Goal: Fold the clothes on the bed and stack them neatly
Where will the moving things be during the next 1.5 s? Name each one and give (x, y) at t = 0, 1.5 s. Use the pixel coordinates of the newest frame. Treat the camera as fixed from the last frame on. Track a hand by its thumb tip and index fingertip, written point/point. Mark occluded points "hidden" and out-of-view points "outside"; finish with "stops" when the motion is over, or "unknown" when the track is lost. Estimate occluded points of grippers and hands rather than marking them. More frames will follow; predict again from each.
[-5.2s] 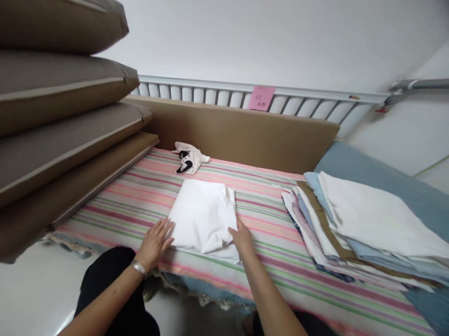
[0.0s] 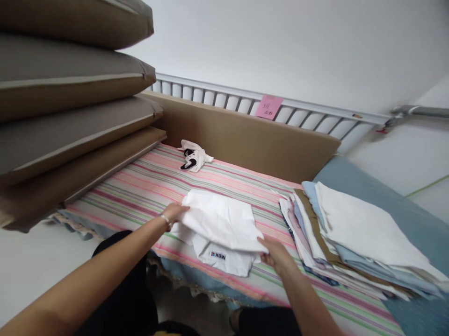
left hand: (193, 206)/(187, 208) (195, 186)/(191, 192)
right hand: (254, 235)/(257, 236) (240, 225)/(244, 217)

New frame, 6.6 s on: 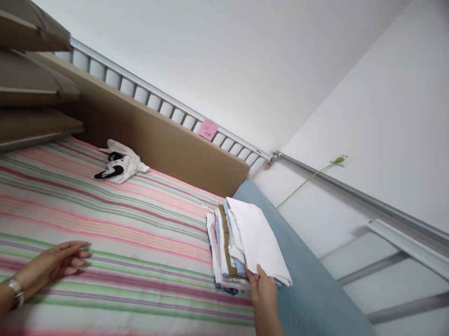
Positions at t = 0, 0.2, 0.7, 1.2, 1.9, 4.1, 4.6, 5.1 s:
white T-shirt with dark lettering: (257, 239) (256, 239) (252, 227) stops
white blouse with black collar: (122, 162) (122, 162) (122, 162) (122, 162) (122, 162) (122, 162) (122, 164) (102, 194)
left hand: (85, 247)/(88, 244) (84, 248)/(88, 244) (82, 247)/(84, 244) (83, 247)/(88, 245) (86, 245)/(87, 244) (102, 196)/(105, 183) (108, 184)/(106, 185) (85, 251)/(93, 241)
right hand: (256, 264)/(260, 265) (253, 270)/(256, 272) (272, 233)/(275, 227) unknown

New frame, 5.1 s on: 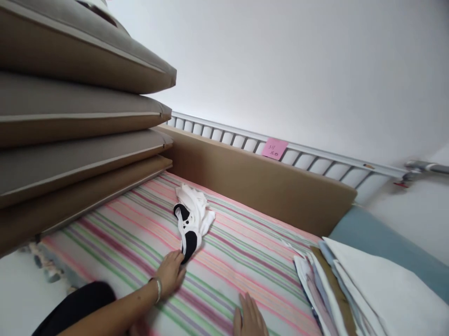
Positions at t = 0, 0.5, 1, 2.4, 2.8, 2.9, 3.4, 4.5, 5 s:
white blouse with black collar: (192, 217) (191, 278) (190, 275) outside (256, 215) (237, 239) (210, 271) (204, 271) (200, 269)
left hand: (183, 267)/(187, 259) outside (172, 256)/(173, 256) (155, 209)/(155, 210) (171, 142)/(174, 142) (172, 197)/(174, 193) (144, 258)/(142, 253) (152, 230)/(151, 226) (144, 226)/(149, 218)

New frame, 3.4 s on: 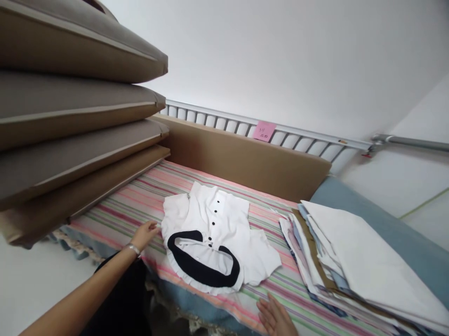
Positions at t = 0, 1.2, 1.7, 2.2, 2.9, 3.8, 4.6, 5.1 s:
white blouse with black collar: (214, 233) (210, 234) (206, 233) (206, 232) (207, 230) (208, 220) (208, 232) (206, 226)
left hand: (160, 229)/(158, 227) (162, 210)/(160, 207) (155, 207)/(158, 200) (156, 211)/(156, 201) (161, 205)/(159, 196) (159, 201)/(156, 196) unknown
right hand: (272, 296)/(268, 294) (250, 285)/(252, 286) unknown

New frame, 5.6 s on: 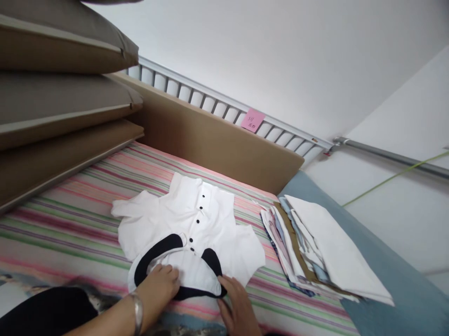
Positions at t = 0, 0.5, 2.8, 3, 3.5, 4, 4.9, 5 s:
white blouse with black collar: (193, 235) (193, 237) (185, 226) (184, 224) (185, 227) (175, 213) (183, 217) (186, 220)
left hand: (176, 294)/(176, 293) (210, 311)/(213, 286) unknown
right hand: (228, 297)/(222, 280) (259, 244)/(257, 248) (187, 179)/(189, 177) (182, 175)/(184, 172) (173, 177)/(177, 172) (174, 175)/(178, 176) (185, 181)/(186, 178) (187, 183)/(188, 179)

